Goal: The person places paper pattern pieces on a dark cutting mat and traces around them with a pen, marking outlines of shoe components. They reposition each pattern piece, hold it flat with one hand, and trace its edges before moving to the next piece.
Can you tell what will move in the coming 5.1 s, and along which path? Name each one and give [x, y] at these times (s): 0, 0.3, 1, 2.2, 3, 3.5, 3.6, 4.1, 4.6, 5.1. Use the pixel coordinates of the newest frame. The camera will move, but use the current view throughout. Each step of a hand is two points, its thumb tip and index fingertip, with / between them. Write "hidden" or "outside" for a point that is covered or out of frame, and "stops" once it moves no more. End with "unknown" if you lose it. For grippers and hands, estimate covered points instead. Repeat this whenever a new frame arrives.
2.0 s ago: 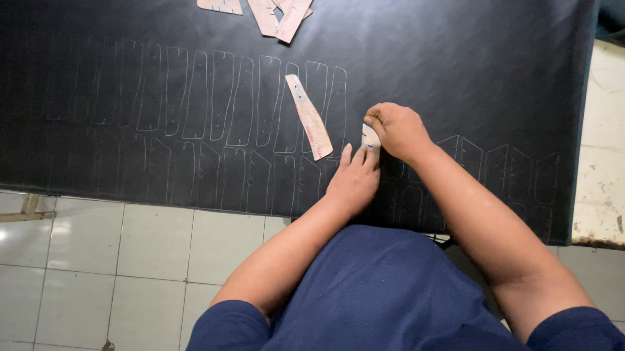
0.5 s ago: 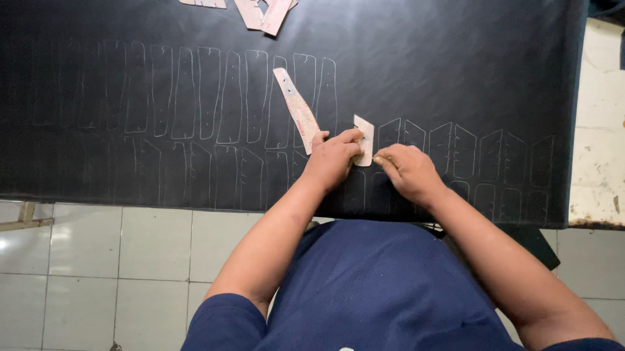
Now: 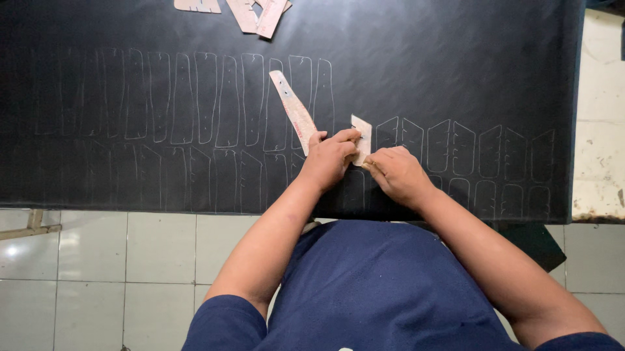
small notched paper pattern with slanted end: [361, 141] [361, 140] [362, 142] [422, 187] [525, 142] [512, 121] stops
thin gold pen: [372, 163] [362, 165] [379, 138] hidden hidden [527, 134] [525, 135] [527, 136] stops
left hand: [351, 156]/[356, 155] [353, 157]/[353, 155] [351, 159]/[353, 155] [341, 171]/[345, 151] [427, 170]/[438, 153] [501, 140]/[506, 103] [502, 136]/[505, 101] stops
right hand: [365, 167]/[367, 164] [357, 169]/[357, 165] [374, 140]/[372, 137] [435, 183]/[429, 171] [537, 140]/[540, 136] [523, 141]/[520, 126] stops

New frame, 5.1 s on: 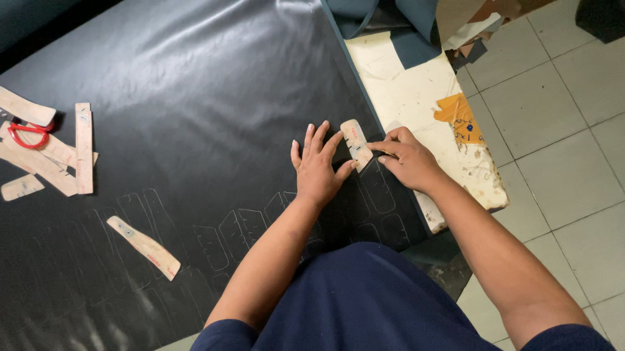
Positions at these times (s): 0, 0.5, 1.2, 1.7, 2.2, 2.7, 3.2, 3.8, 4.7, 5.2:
thin gold pen: [385, 153] [384, 147] [361, 162] [362, 143] [360, 136] [352, 122] [369, 111] [388, 153] [381, 142] [387, 138]
left hand: [355, 165]/[340, 133] [373, 170]/[364, 158] [378, 194]/[380, 172] [380, 189]/[375, 159] [374, 190]/[372, 169] [366, 172]/[372, 161] [357, 164]/[366, 159] [353, 164]/[363, 160] [356, 167]/[359, 165] [358, 164]/[354, 162]
right hand: [381, 161]/[369, 146] [382, 151]/[372, 140] [359, 159]/[361, 156] [358, 147]/[359, 145] [353, 138]/[355, 135] [346, 125]/[348, 123] [363, 113]/[362, 111] [383, 156]/[382, 151] [378, 142]/[378, 139] [384, 137]/[378, 139]

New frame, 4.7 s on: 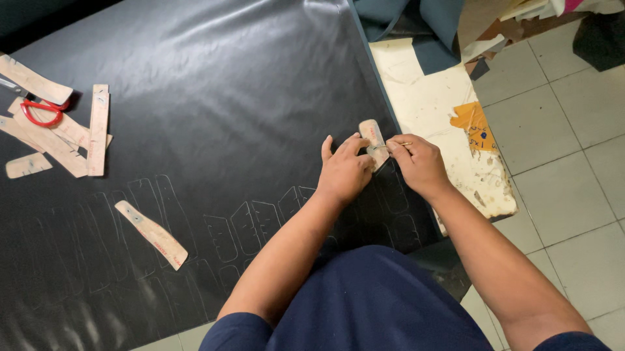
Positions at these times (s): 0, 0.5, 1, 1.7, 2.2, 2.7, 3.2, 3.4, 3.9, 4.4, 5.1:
small notched paper pattern with slanted end: [374, 144] [375, 143] [354, 148] stops
thin gold pen: [395, 144] [399, 142] [382, 155] [379, 155] [378, 156] [383, 155] [378, 161] [377, 161] [377, 162] [377, 160] [347, 160]
left hand: [368, 168]/[371, 167] [370, 166]/[366, 163] [340, 168]/[332, 147] [346, 168]/[344, 154] [345, 170]/[335, 129] [344, 170]/[335, 131] [344, 170]/[335, 131] [344, 170]/[334, 131] [344, 170]/[335, 131] [362, 176]/[354, 160] [365, 187]/[357, 169]
right hand: [393, 144]/[392, 141] [397, 140]/[390, 143] [377, 161]/[371, 150] [376, 165]/[362, 150] [375, 165]/[362, 149] [377, 165]/[366, 147] [371, 173]/[361, 153] [370, 173]/[361, 153] [370, 173]/[361, 152] [370, 167]/[364, 151] [344, 159]/[346, 157]

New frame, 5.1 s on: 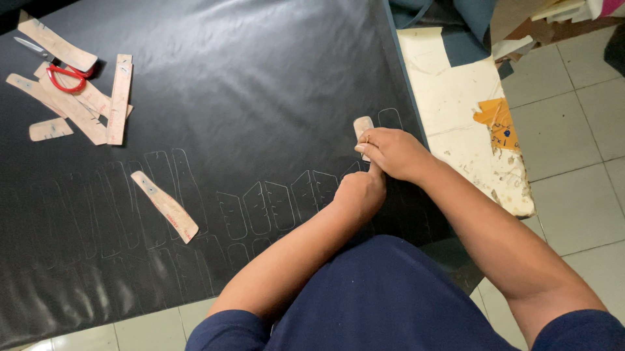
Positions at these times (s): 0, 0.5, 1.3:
thin gold pen: [363, 149] [361, 128] [384, 121]
right hand: [360, 147]/[362, 147] [356, 134]/[361, 135] [377, 123]/[378, 123]

